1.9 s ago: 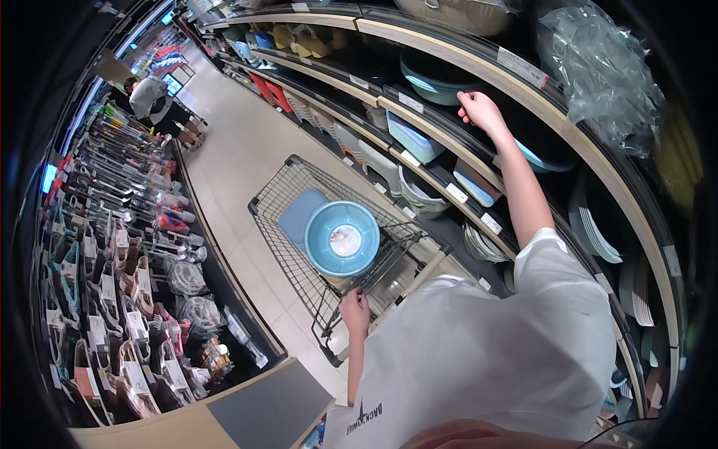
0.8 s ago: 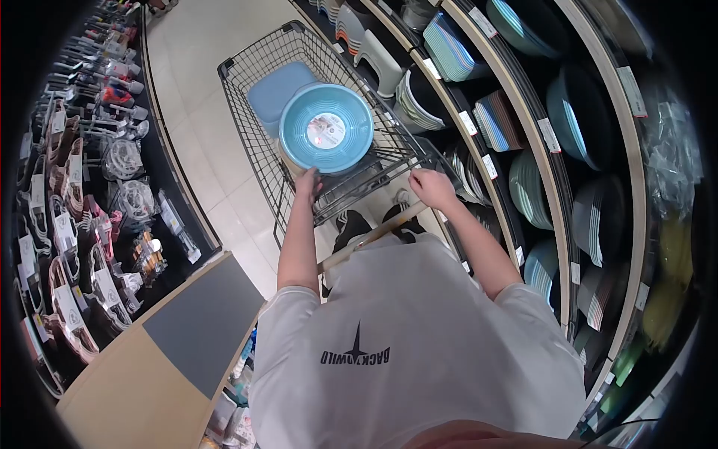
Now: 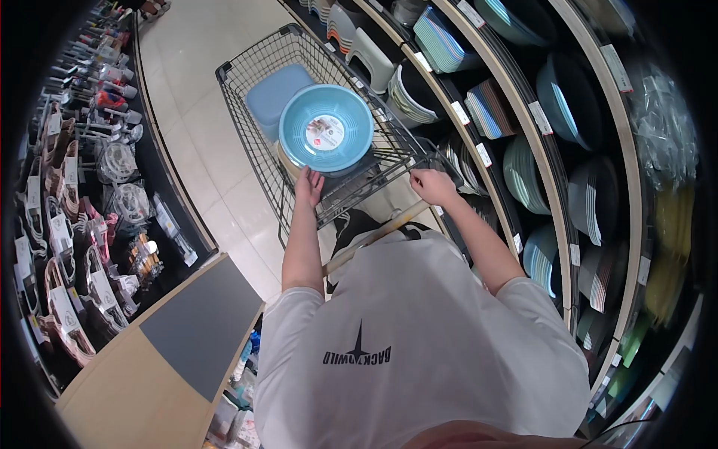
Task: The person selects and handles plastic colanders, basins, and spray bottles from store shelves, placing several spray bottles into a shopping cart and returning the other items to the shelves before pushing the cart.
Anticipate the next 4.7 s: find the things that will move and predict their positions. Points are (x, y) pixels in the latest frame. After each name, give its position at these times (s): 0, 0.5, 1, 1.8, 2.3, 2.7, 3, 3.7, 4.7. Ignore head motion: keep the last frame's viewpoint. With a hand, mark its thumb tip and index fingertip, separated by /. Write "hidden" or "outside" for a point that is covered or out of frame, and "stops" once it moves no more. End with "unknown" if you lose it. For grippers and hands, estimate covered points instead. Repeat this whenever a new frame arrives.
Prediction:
wire shopping cart: (317, 140) (335, 149) (373, 152) (438, 213) stops
light blue plastic colander: (325, 129) (332, 133) (345, 135) (440, 147) hidden hidden hidden hidden (480, 188)
light blue plastic colander: hidden hidden hidden hidden hidden (543, 197) (547, 203) (546, 203) (535, 216)
left hand: (306, 165)/(310, 165) (311, 168)/(311, 166) (323, 168)/(322, 167) (439, 221)/(429, 211) (511, 271)/(511, 257) (523, 275)/(535, 262) (531, 281)/(545, 269) (525, 279)/(544, 269) (534, 302)/(492, 282)
right hand: (415, 181)/(417, 183) (422, 194)/(423, 194) (437, 200)/(438, 200) (479, 187)/(467, 179) unknown

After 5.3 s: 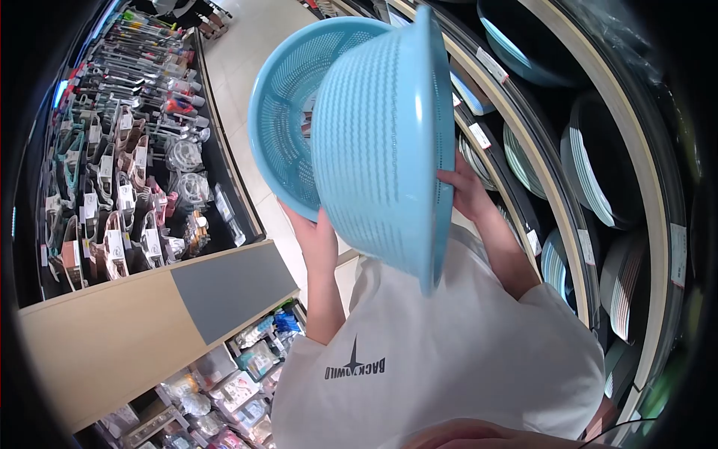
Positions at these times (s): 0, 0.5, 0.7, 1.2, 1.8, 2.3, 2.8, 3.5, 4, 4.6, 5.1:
wire shopping cart: (313, 161) (313, 161) (313, 161) (313, 161) (313, 161) (313, 161) (313, 161) (313, 161) (313, 161) (339, 161) (338, 162)
light blue plastic colander: (387, 152) hidden hidden hidden (363, 142) (367, 131) (384, 243) (337, 136) (402, 91) (469, 25) (516, 22)
light blue plastic colander: (297, 118) (304, 120) (309, 123) (314, 130) hidden hidden (381, 182) hidden hidden hidden (522, 34)
left hand: (321, 197)/(287, 175) (298, 206)/(276, 189) (300, 205)/(280, 188) (308, 204)/(289, 184) (325, 200)/(317, 188) (322, 204)/(315, 185) (311, 210)/(310, 192) (329, 197)/(323, 185) (358, 188)/(361, 173) (373, 212)/(367, 195) (371, 212)/(366, 198)

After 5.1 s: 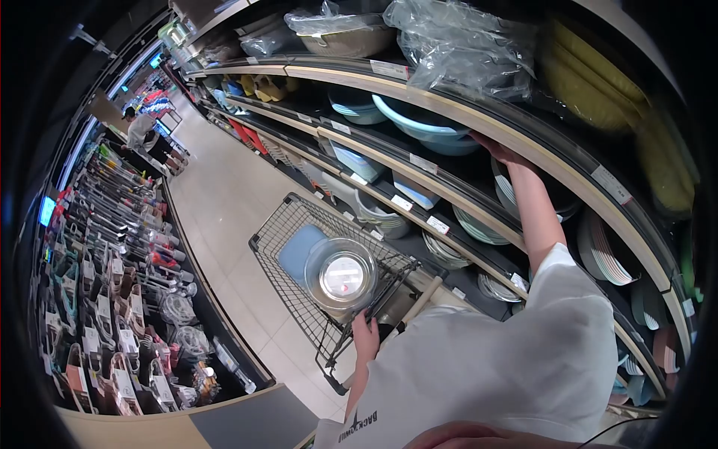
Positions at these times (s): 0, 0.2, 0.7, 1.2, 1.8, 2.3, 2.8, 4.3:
wire shopping cart: (334, 286) (332, 287) (331, 282) (323, 284) (362, 318) (378, 395) (415, 426) outside
light blue plastic colander: (426, 120) (439, 123) (446, 125) (446, 125) (446, 125) hidden hidden hidden
left hand: (374, 320)/(366, 310) (374, 320)/(366, 311) (371, 320)/(363, 310) (368, 336)/(356, 323) (369, 348)/(354, 339) (385, 375)/(371, 367) (410, 402)/(400, 394) outside
right hand: (501, 109)/(488, 106) (502, 110)/(488, 106) (472, 129)/(465, 138) (391, 284)/(392, 285) (405, 294)/(406, 292) (429, 327)/(430, 324) (457, 352)/(457, 349) (563, 421)/(563, 417)

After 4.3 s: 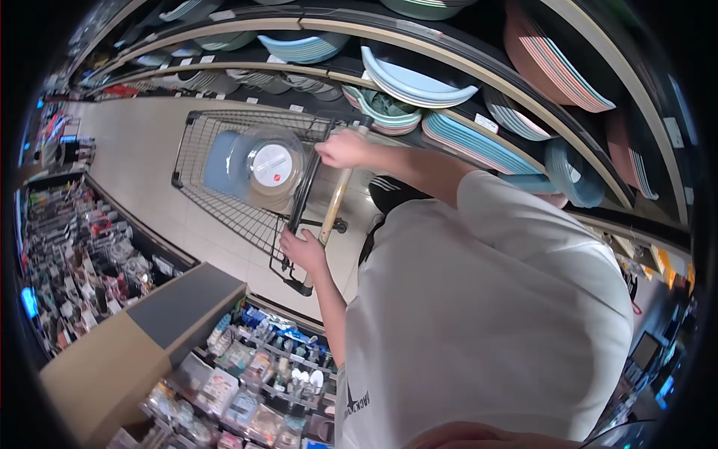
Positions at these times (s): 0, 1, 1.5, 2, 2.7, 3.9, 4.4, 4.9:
wire shopping cart: (264, 185) (391, 210) (448, 261) (464, 295) (496, 302) (509, 295) (548, 359) (548, 359)
clear plastic basin: (270, 165) (270, 165) (270, 165) (270, 165) (387, 219) (391, 229) (406, 226) (446, 178)
left hand: (304, 229)/(287, 224) (385, 280)/(372, 275) (422, 288)/(409, 285) (421, 293)/(413, 293) (407, 259)/(400, 260) (419, 269)/(417, 269) (499, 299)/(494, 301) (538, 311)/(517, 334)
right hand: (326, 157)/(329, 154) (428, 222)/(425, 214) (461, 227)/(461, 222) (477, 241)/(475, 237) (508, 263)/(507, 260) (505, 259)/(501, 255) (511, 250)/(500, 237) (526, 247)/(514, 250)

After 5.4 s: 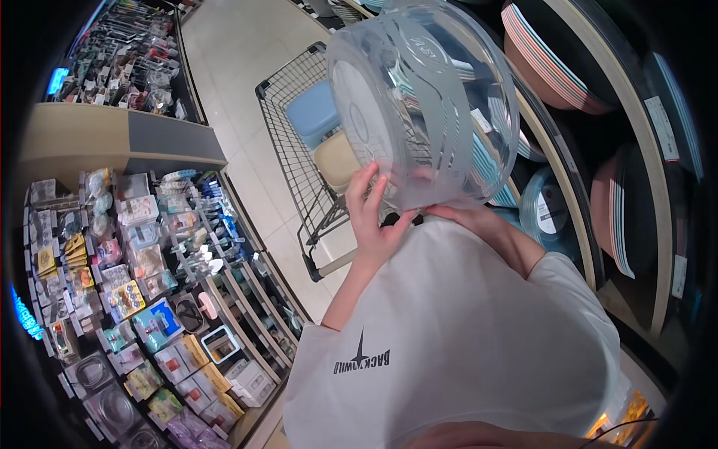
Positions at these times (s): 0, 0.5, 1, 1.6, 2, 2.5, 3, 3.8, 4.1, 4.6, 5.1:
wire shopping cart: (320, 157) (320, 157) (320, 157) (320, 157) (320, 157) (320, 157) (320, 157) (320, 157) (320, 157) (421, 199) (419, 198)
clear plastic basin: (421, 109) (423, 110) (428, 113) (403, 123) (361, 124) (357, 124) (336, 137) (442, 155) (495, 189) (521, 223) (560, 229)
left hand: (414, 207)/(382, 174) (413, 211)/(389, 179) (422, 217)/(400, 189) (380, 234)/(361, 193) (308, 206)/(286, 174) (324, 194)/(297, 168) (314, 205)/(291, 183) (369, 192)/(377, 174) (429, 217)/(426, 207) (432, 215)/(425, 214) (433, 216)/(425, 215)
right hand: (438, 181)/(414, 171) (429, 180)/(411, 170) (416, 173)/(400, 167) (414, 171)/(406, 156) (450, 144)/(450, 132) (449, 162)/(439, 146) (411, 176)/(407, 159) (499, 205)/(498, 202) (544, 240)/(536, 238) (556, 269)/(550, 265) (574, 265)/(569, 265)

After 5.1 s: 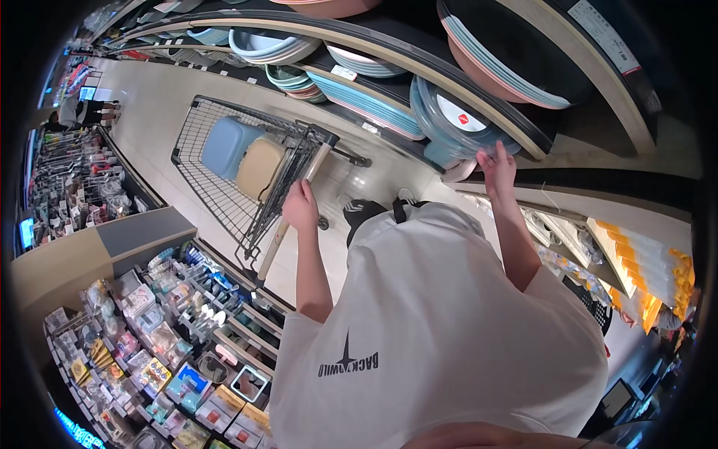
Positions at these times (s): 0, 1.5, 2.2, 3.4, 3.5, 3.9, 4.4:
wire shopping cart: (252, 174) (247, 172) (250, 176) (209, 193) stops
clear plastic basin: (462, 117) (458, 117) (437, 117) (209, 164) (196, 169) (179, 178) (176, 159)
left hand: (304, 180)/(304, 183) (302, 180)/(301, 183) (304, 182)/(301, 182) (190, 235)/(185, 226) (183, 238)/(177, 229) (173, 241)/(168, 234) (181, 228)/(161, 227)
right hand: (498, 141)/(495, 146) (490, 137)/(490, 139) (484, 155)/(479, 156) (283, 142)/(279, 146) (264, 142)/(262, 145) (232, 151)/(233, 147) (232, 125)/(228, 106)

